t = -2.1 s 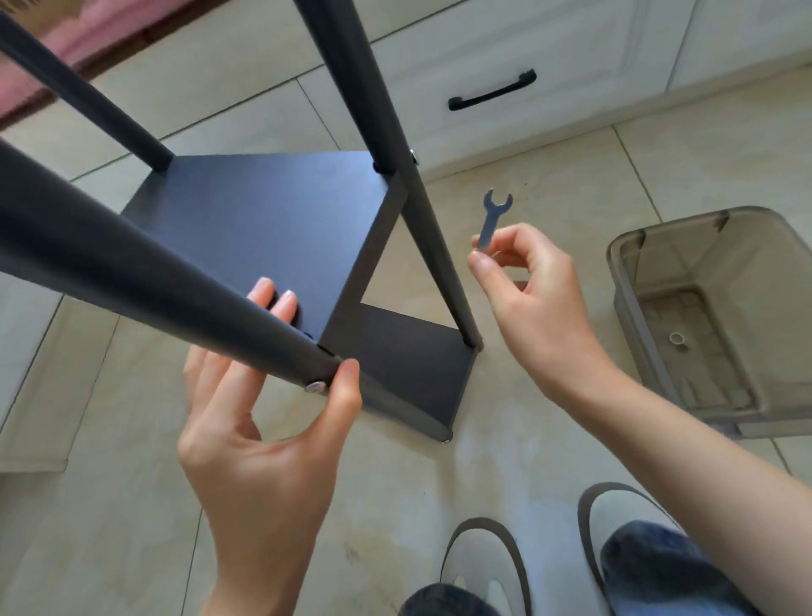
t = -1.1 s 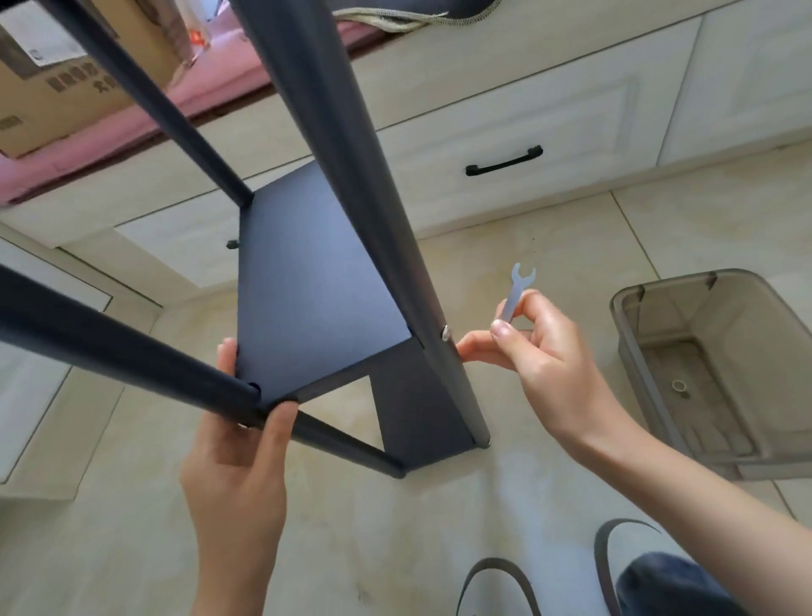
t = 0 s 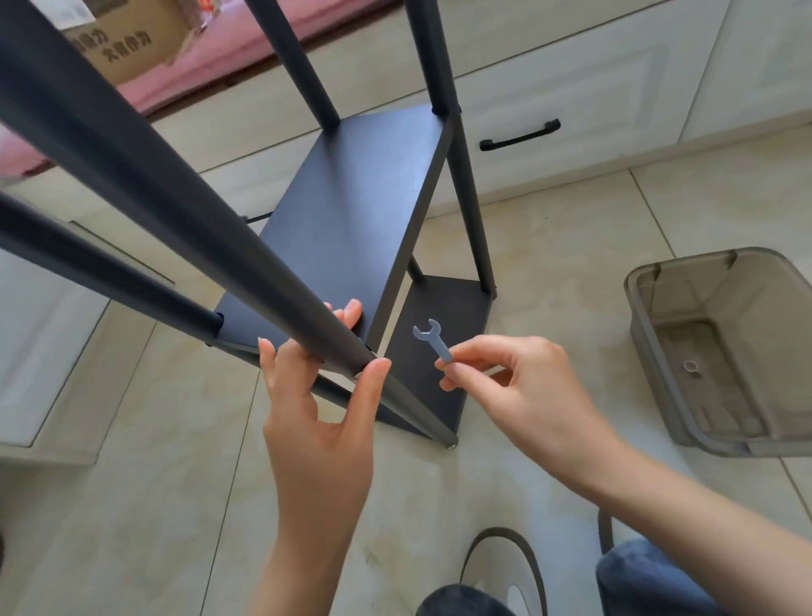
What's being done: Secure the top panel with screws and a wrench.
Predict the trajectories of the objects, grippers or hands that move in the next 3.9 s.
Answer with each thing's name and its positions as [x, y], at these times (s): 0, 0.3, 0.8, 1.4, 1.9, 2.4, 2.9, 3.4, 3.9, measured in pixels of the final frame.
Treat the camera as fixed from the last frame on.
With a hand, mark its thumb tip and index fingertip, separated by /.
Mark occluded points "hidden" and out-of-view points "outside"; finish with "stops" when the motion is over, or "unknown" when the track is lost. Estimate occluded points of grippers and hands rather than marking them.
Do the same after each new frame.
small silver wrench: [436, 343] [412, 359] [401, 352] [388, 351] [387, 349] [396, 351] [380, 360] [387, 358] [401, 340]
left hand: [384, 357]/[352, 315] [376, 363]/[347, 316] [368, 371]/[341, 327] [370, 376]/[346, 332] [368, 375]/[343, 330] [369, 374]/[345, 329] [369, 376]/[344, 333] stops
right hand: [451, 364]/[436, 375] [439, 369]/[424, 376] [430, 357]/[411, 356] [401, 353]/[385, 348] [403, 346]/[388, 346] [413, 360]/[400, 359] [392, 367]/[379, 363] [401, 363]/[389, 360] [418, 345]/[406, 347]

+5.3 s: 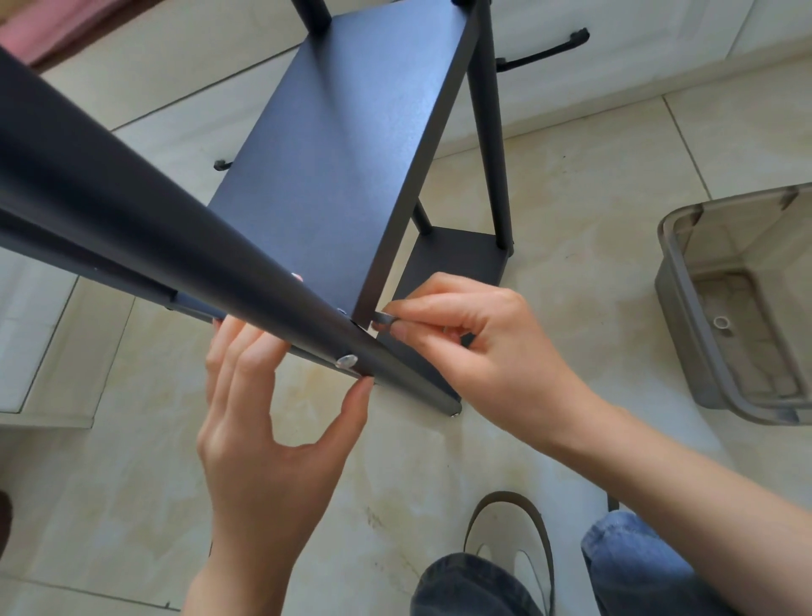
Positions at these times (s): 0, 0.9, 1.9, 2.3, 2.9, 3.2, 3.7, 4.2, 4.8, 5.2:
small silver wrench: [384, 320] [390, 318] [387, 312] [376, 322] [375, 323] [393, 291] [392, 305] [382, 316] [375, 330] [375, 328]
left hand: [365, 382]/[314, 320] [355, 360]/[316, 330] [353, 359]/[315, 330] [354, 357]/[316, 328] [354, 358]/[316, 327] [354, 358]/[315, 331] [353, 359]/[314, 329] [353, 357]/[315, 331] [359, 357]/[318, 326] [363, 354]/[314, 322]
right hand: [397, 326]/[376, 325] [408, 321]/[394, 314] [405, 311]/[390, 304] [382, 324]/[368, 315] [374, 318]/[362, 313] [415, 288]/[398, 281] [415, 295]/[399, 291] [395, 314]/[380, 309] [373, 332]/[363, 329] [376, 331]/[367, 325]

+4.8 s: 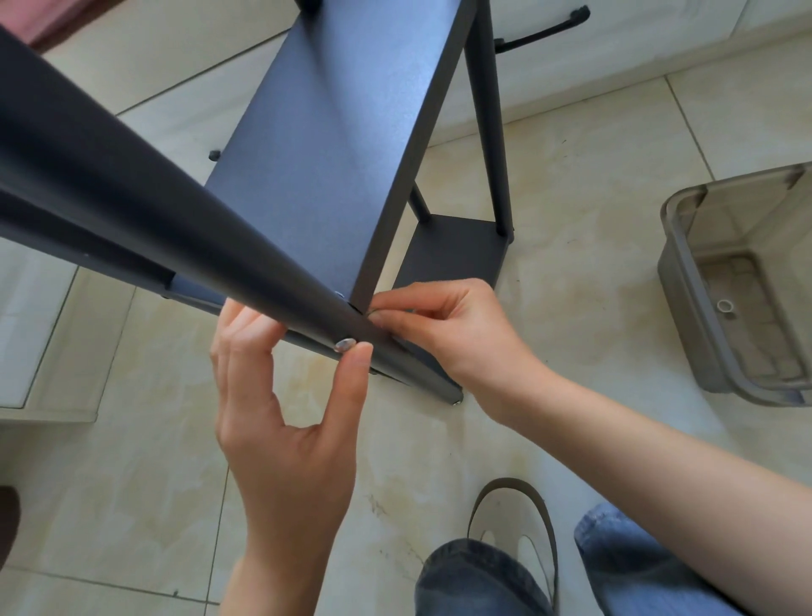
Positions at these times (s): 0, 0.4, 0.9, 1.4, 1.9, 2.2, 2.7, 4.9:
black three-tier shelf: [343, 140] [343, 140] [343, 140] [303, 198] [306, 182] [297, 182] [274, 223] [286, 241]
small silver wrench: [370, 314] [371, 312] [472, 239] [595, 57] outside [573, 65] [538, 230] [418, 363]
left hand: [353, 340]/[311, 309] [358, 336]/[306, 304] [374, 337]/[308, 289] [276, 395]/[216, 343] [275, 382]/[270, 379] [198, 346]/[192, 339] [245, 315]/[266, 318] unknown
right hand: [368, 317]/[358, 313] [372, 316]/[362, 309] [466, 268]/[463, 270] [595, 93]/[575, 92] [561, 27]/[539, 34] [578, 100]/[548, 111] [547, 263]/[519, 277] [436, 367]/[402, 351]

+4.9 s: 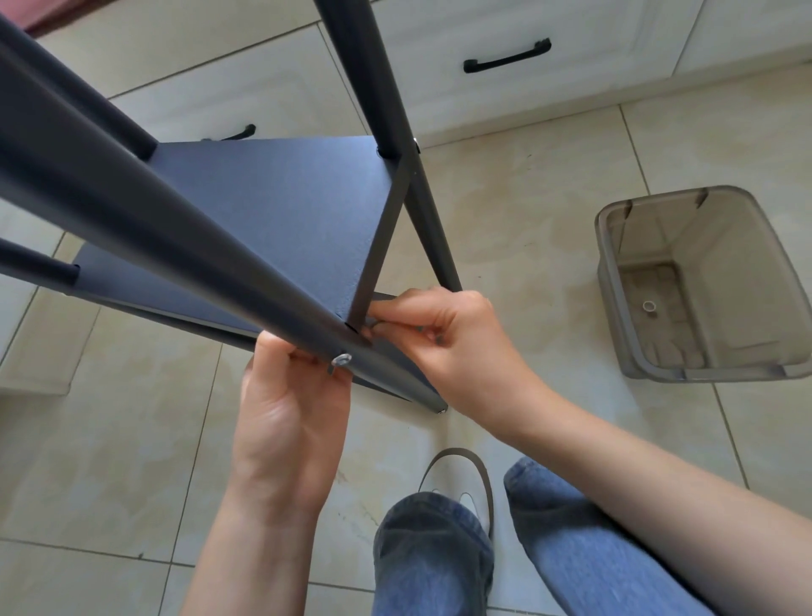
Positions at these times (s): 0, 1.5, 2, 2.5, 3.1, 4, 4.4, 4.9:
black three-tier shelf: [273, 222] [273, 222] [273, 222] [273, 222] [273, 222] [273, 222] [268, 225] [243, 140]
small silver wrench: [370, 323] [373, 313] [380, 319] [386, 324] [646, 319] [634, 335] stops
right hand: [385, 327]/[358, 312] [378, 315]/[363, 300] [367, 323]/[334, 314] [404, 332]/[388, 326] [684, 330]/[675, 356] [669, 275]/[643, 308] unknown

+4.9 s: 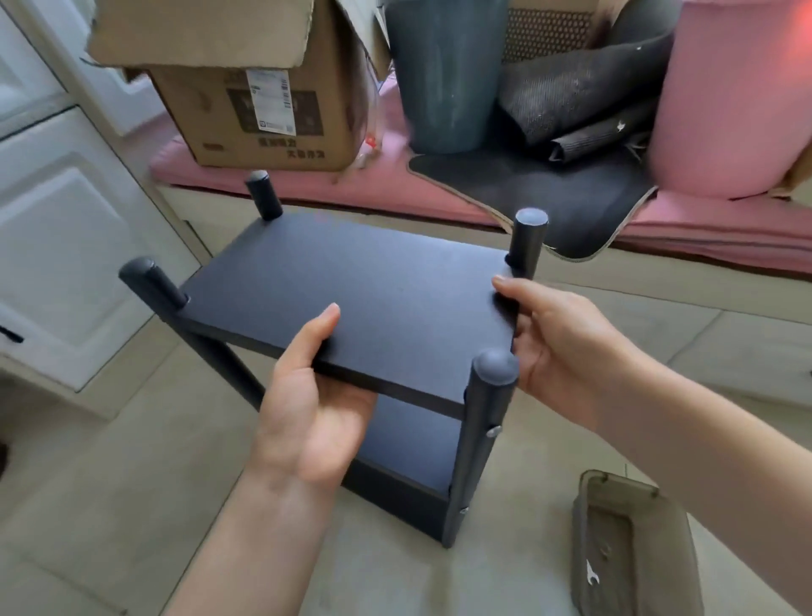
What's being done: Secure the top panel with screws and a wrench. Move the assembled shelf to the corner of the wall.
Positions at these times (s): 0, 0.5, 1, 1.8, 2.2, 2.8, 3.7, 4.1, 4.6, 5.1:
black three-tier shelf: [374, 356] [375, 371] [385, 413] [398, 416] [399, 386] [415, 332] hidden hidden hidden hidden
left hand: [348, 314]/[368, 295] [382, 317]/[391, 308] [315, 389]/[324, 379] [203, 408]/[198, 406] [240, 329]/[232, 327] outside unknown
right hand: [485, 285]/[468, 291] [506, 293]/[488, 303] [526, 311]/[513, 333] [514, 530]/[514, 498] [539, 416]/[527, 387] unknown

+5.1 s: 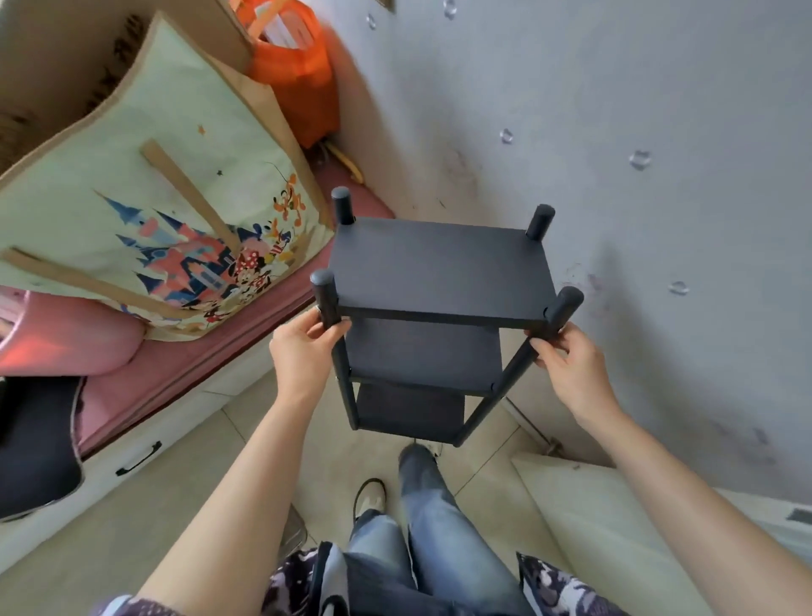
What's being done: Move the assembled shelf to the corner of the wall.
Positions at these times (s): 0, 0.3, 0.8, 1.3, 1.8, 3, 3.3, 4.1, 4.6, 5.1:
black three-tier shelf: [429, 330] [425, 304] [406, 296] [405, 291] [402, 314] [399, 322] [401, 312] [424, 284] [423, 284] [434, 287]
left hand: [346, 325]/[343, 308] [348, 303]/[345, 292] [343, 310]/[341, 306] [343, 307]/[343, 299] [339, 335]/[338, 330] [338, 325]/[331, 323] [337, 313]/[337, 308] [373, 259]/[367, 254] [392, 282]/[380, 278] [403, 283]/[390, 275]
right hand: [535, 343]/[533, 336] [506, 321]/[508, 315] [464, 325]/[469, 327] [450, 338]/[453, 341] [443, 367]/[447, 363] [438, 362]/[441, 355] [442, 361]/[438, 356] [444, 332]/[444, 332] [481, 289]/[481, 292] [492, 291]/[491, 293]

